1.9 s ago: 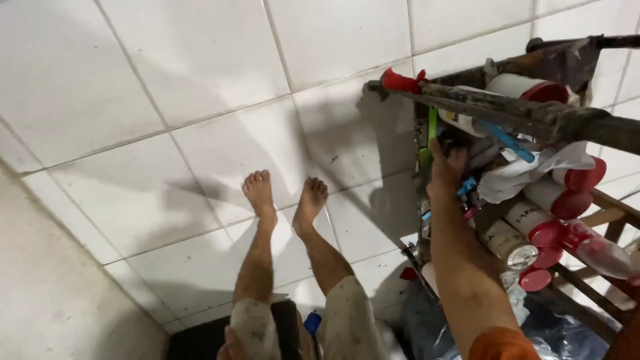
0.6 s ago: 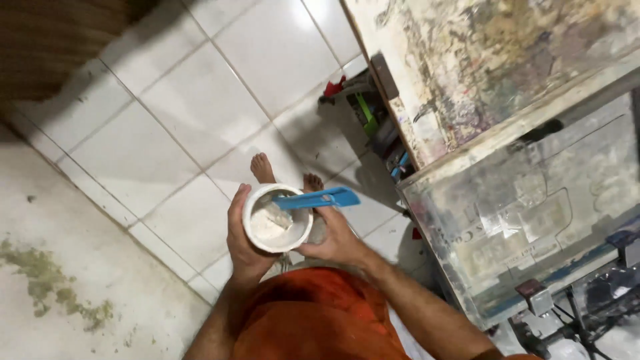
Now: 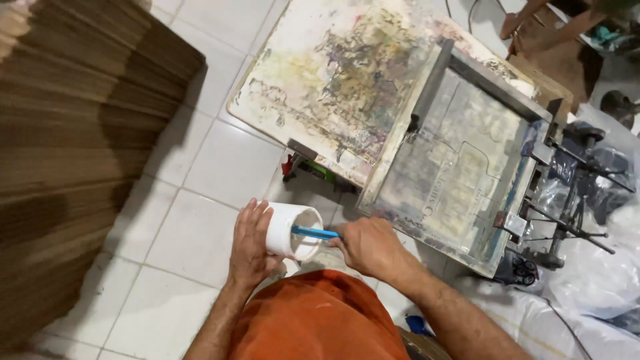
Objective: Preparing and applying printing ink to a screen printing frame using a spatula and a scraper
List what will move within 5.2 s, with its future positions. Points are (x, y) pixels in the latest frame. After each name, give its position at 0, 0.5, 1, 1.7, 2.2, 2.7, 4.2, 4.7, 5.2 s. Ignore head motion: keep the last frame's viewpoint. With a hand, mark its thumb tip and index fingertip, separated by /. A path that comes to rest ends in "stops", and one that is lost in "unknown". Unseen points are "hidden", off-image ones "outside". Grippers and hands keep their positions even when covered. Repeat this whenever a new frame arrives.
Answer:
white plastic ink cup: (293, 231) (349, 139) (365, 26) (364, 17) (356, 31) stops
blue spatula: (316, 233) (382, 143) (394, 24) outside (396, 12) (385, 28) (419, 28) (399, 4) (403, 12)
left hand: (289, 245)/(272, 208) (338, 168)/(330, 121) (352, 74)/(350, 31) (353, 70)/(352, 29) (352, 80)/(344, 38) stops
right hand: (331, 245)/(346, 246) (394, 161)/(392, 148) (393, 95)/(396, 85) (392, 110)/(393, 117) (414, 56)/(411, 69) (402, 83)/(393, 88) (446, 71)/(437, 78) (413, 64)/(411, 72) (414, 77)/(413, 79)

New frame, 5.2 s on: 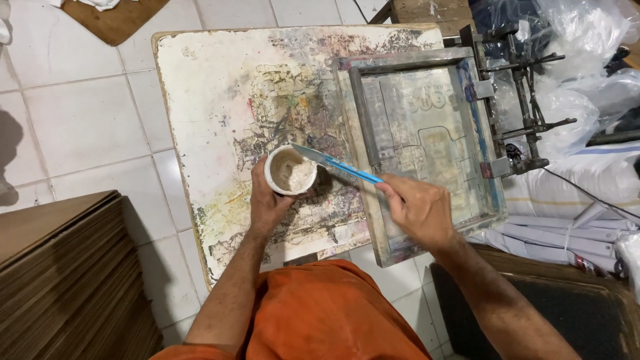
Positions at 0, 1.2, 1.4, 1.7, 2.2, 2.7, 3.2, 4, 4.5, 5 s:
blue spatula: (345, 168) (338, 189) (323, 191) (332, 200) (361, 211) (319, 186) (358, 207) (429, 196) (490, 145) (519, 161)
left hand: (307, 192)/(272, 159) (306, 193)/(272, 159) (307, 192)/(271, 158) (305, 190)/(271, 158) (305, 191)/(270, 158) (303, 191)/(271, 157) (306, 194)/(272, 159) (299, 194)/(262, 166) (365, 185)/(382, 169) (397, 147)/(398, 146)
right hand: (382, 187)/(378, 182) (388, 216)/(376, 204) (356, 214)/(349, 201) (370, 219)/(358, 205) (400, 234)/(390, 221) (349, 207)/(348, 223) (394, 218)/(390, 230) (458, 227)/(453, 250) (494, 183)/(485, 176) (525, 193)/(518, 187)

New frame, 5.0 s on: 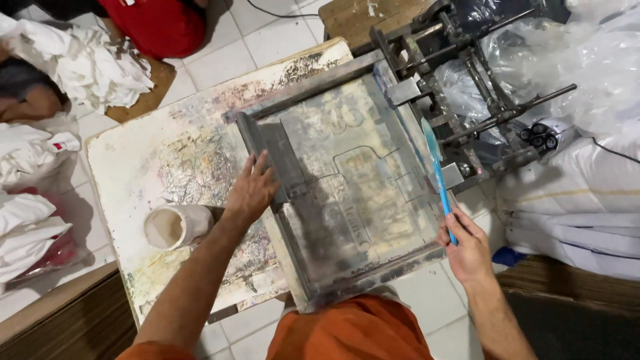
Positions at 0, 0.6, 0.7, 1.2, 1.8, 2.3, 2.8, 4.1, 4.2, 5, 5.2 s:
blue spatula: (438, 175) (435, 174) (434, 173) (356, 159) (335, 109) (295, 113) (292, 134) (333, 210) (316, 213) (202, 230) (201, 230)
dark grey squeegee: (272, 158) (240, 155) (234, 161) (214, 199) (215, 190) (204, 197) (191, 214) (127, 257) (108, 271) (75, 307) (87, 291)
left hand: (269, 193)/(273, 190) (230, 191)/(244, 167) (223, 195)/(233, 172) (212, 218)/(191, 208) (209, 213)/(188, 210) (192, 221)/(168, 217) (180, 244)/(157, 242) (94, 308)/(64, 306) (67, 325)/(36, 325) outside (28, 340)/(1, 332)
right hand: (449, 216)/(446, 208) (448, 214)/(445, 207) (447, 212)/(444, 206) (380, 186)/(375, 177) (365, 120)/(356, 117) (332, 113)/(318, 112) (321, 127)/(311, 124) (369, 218)/(359, 209) (350, 223)/(343, 211) (252, 234)/(227, 233) (249, 231)/(226, 230)

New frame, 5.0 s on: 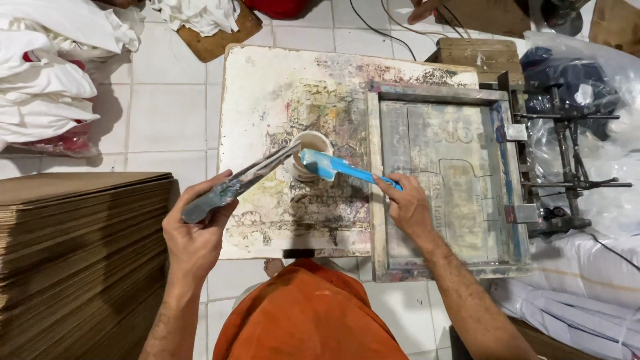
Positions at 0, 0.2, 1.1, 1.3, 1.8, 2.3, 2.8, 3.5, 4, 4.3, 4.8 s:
blue spatula: (347, 169) (349, 169) (376, 176) (381, 174) (380, 188) (370, 178) (368, 176) (347, 159) (364, 138) (357, 172) (357, 186)
dark grey squeegee: (238, 185) (255, 173) (271, 163) (271, 150) (262, 105) (250, 109) (250, 112) (286, 140) (264, 143) (247, 126) (281, 137)
left hand: (241, 200)/(226, 183) (260, 188)/(249, 170) (273, 177)/(268, 159) (274, 164)/(266, 146) (236, 102)/(233, 98) (203, 101)/(204, 117) (208, 103)/(200, 95) (277, 136)/(265, 138) (252, 141)/(244, 134) (237, 139)/(226, 127) (276, 148)/(267, 142)
right hand: (394, 190)/(375, 180) (397, 186)/(376, 177) (427, 191)/(403, 182) (430, 197)/(413, 190) (409, 211)/(401, 202) (398, 210)/(402, 194) (397, 207)/(398, 190) (381, 187)/(376, 175) (394, 177)/(392, 161) (386, 193)/(376, 204) (388, 202)/(382, 203)

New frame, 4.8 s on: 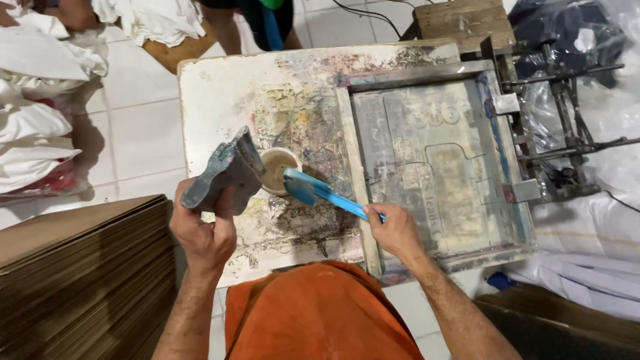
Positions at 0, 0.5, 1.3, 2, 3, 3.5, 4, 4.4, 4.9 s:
blue spatula: (333, 198) (350, 203) (399, 202) (395, 169) (360, 202) (349, 204) (398, 201) (370, 176) (358, 204)
left hand: (223, 187)/(211, 182) (221, 188)/(208, 185) (219, 190)/(204, 186) (221, 194)/(206, 191) (216, 192)/(202, 187) stops
right hand: (368, 211)/(363, 211) (387, 219)/(382, 219) (427, 230)/(418, 220) (424, 198)/(410, 187) (394, 213)/(388, 207) (388, 232)/(375, 223) (424, 222)/(420, 215) (399, 199)/(392, 190) (391, 216)/(386, 210)

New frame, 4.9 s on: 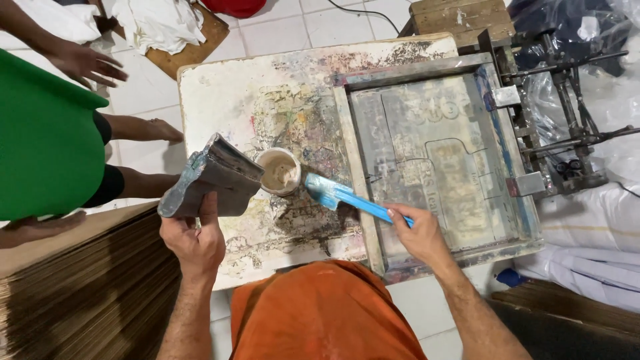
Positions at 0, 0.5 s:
blue spatula: (355, 201) (382, 189)
left hand: (210, 193)/(192, 188) (205, 193)/(178, 178)
right hand: (388, 212)/(383, 206) (420, 225)/(407, 208)

